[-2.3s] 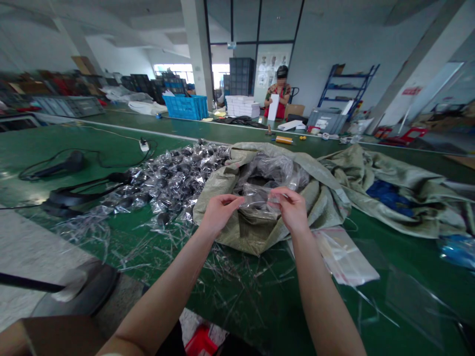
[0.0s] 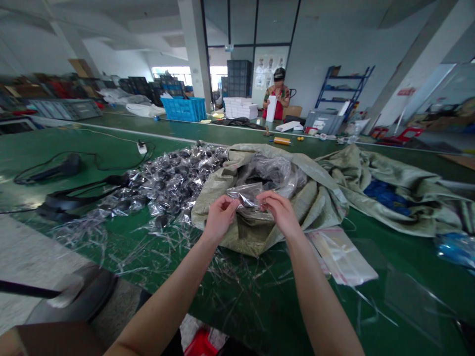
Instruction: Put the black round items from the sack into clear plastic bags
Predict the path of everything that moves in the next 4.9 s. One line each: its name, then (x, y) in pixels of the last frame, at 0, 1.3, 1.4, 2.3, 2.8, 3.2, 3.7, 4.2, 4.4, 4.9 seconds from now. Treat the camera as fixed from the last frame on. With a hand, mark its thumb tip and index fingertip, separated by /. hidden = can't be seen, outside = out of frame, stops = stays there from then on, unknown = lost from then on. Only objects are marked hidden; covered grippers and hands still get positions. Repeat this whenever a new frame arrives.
clear bag containing a black disc: (247, 196) (250, 199) (250, 201) (246, 204) (212, 157) hidden hidden hidden hidden hidden
clear plastic bag: (338, 256) (338, 256) (338, 256) (338, 256) (338, 256) (338, 256) (338, 256) (311, 251) (314, 252) (290, 245)
left hand: (240, 200)/(235, 206) (247, 200)/(242, 209) (251, 203)/(241, 207) (236, 206)/(234, 212) (220, 160)/(219, 161) unknown
right hand: (265, 196)/(258, 200) (260, 200)/(260, 194) (259, 200)/(259, 195) (259, 201)/(258, 196) (291, 236)/(292, 236) (301, 262)/(301, 265) (306, 264)/(303, 269) (317, 260)/(317, 265) (327, 262)/(327, 266) (332, 273)/(333, 282)

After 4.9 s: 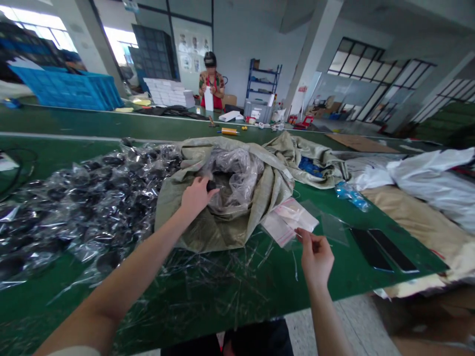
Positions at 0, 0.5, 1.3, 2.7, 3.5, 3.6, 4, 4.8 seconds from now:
clear plastic bag: (283, 226) (239, 229) (202, 225) (139, 233) (202, 190) (196, 190) (202, 194) (211, 197)
left hand: (217, 190)/(209, 181) (223, 193)/(224, 202) (204, 204)/(204, 211) (188, 225)/(185, 231) (198, 199)/(197, 201) (198, 200)/(198, 202) (206, 200)/(205, 202) (222, 205)/(223, 204)
right hand: (306, 233)/(306, 239) (258, 214)/(267, 217) (233, 220)/(229, 217) (209, 229)/(223, 243) (223, 201)/(223, 200) (218, 205)/(218, 201) (231, 199)/(235, 192) (234, 213)/(236, 204)

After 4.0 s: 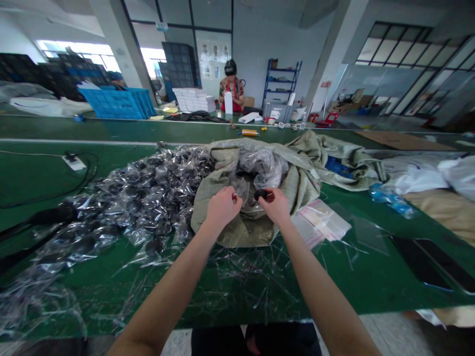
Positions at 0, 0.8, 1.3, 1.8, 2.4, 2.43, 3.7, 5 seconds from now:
clear plastic bag: (240, 190) (246, 192) (242, 193) (244, 193) (247, 193) (247, 193) (246, 198) (246, 199)
black round disc: (260, 195) (259, 202) (256, 207) (258, 204) (259, 198) (258, 198) (253, 201) (252, 194)
left hand: (237, 197)/(236, 199) (251, 203)/(251, 202) (248, 208)/(248, 207) (254, 209)/(252, 208) (253, 212)/(247, 212) (253, 212)/(247, 212) (251, 200)/(250, 205) (229, 201)/(242, 202)
right hand: (260, 197)/(262, 191) (263, 211)/(264, 202) (260, 216)/(258, 207) (259, 209)/(261, 206) (262, 203)/(263, 206) (262, 203)/(262, 206) (260, 208)/(259, 198) (261, 192)/(261, 192)

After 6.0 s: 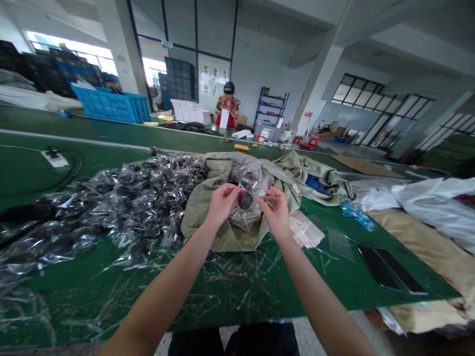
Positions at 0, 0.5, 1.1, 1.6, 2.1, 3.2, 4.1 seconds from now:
clear plastic bag: (246, 205) (245, 202) (241, 210) (240, 214) (244, 222) (240, 213) (239, 205)
black round disc: (245, 200) (245, 201) (239, 212) (239, 218) (242, 225) (241, 217) (243, 213)
left hand: (242, 188)/(241, 190) (240, 192)/(240, 194) (234, 201)/(236, 202) (235, 204)/(238, 206) (235, 209)/(233, 212) (241, 202)/(239, 205) (222, 189)/(224, 190)
right hand: (260, 200)/(267, 189) (257, 201)/(256, 204) (249, 208)/(248, 210) (249, 213)/(249, 216) (254, 217)/(253, 220) (245, 203)/(241, 203) (254, 202)/(250, 204)

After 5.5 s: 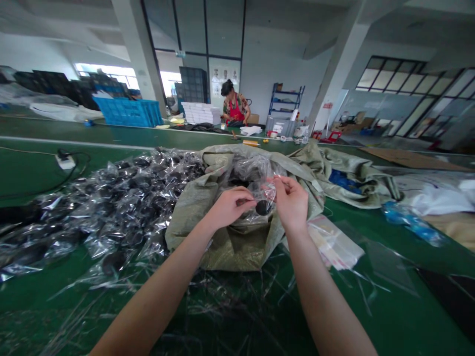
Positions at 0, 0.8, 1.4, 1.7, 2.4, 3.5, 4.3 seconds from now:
clear plastic bag: (263, 199) (244, 202) (247, 197) (246, 193) (247, 199) (254, 192) (256, 194)
black round disc: (263, 207) (242, 200) (248, 198) (248, 196) (249, 195) (253, 190) (257, 189)
left hand: (258, 203)/(256, 206) (238, 182)/(233, 188) (241, 182)/(234, 188) (238, 184)/(235, 189) (237, 187)/(239, 185) (243, 187)/(241, 191) (248, 188)/(242, 196)
right hand: (276, 178)/(273, 178) (258, 188)/(257, 191) (262, 183)/(261, 185) (264, 182)/(263, 183) (267, 188)/(265, 187) (274, 185)/(270, 186) (278, 182)/(273, 184)

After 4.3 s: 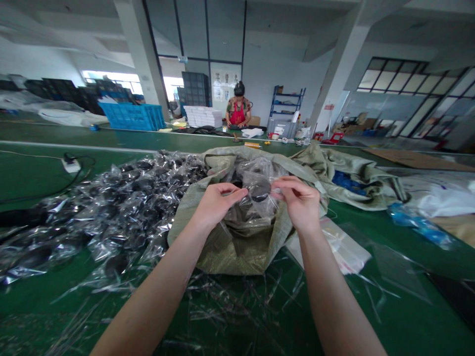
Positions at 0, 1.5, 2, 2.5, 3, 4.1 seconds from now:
clear plastic bag: (258, 196) (253, 189) (254, 190) (254, 186) (252, 187) (190, 164)
black round disc: (259, 191) (247, 184) (247, 184) (253, 186) (252, 189) (190, 164)
left hand: (249, 190)/(244, 198) (241, 180)/(234, 188) (242, 180)/(235, 188) (245, 184)/(243, 189) (248, 189)/(245, 196) (189, 168)/(190, 169)
right hand: (280, 184)/(275, 186) (276, 184)/(275, 183) (267, 188)/(266, 191) (264, 188)/(267, 186) (262, 191)/(264, 188) (301, 258)/(303, 259)

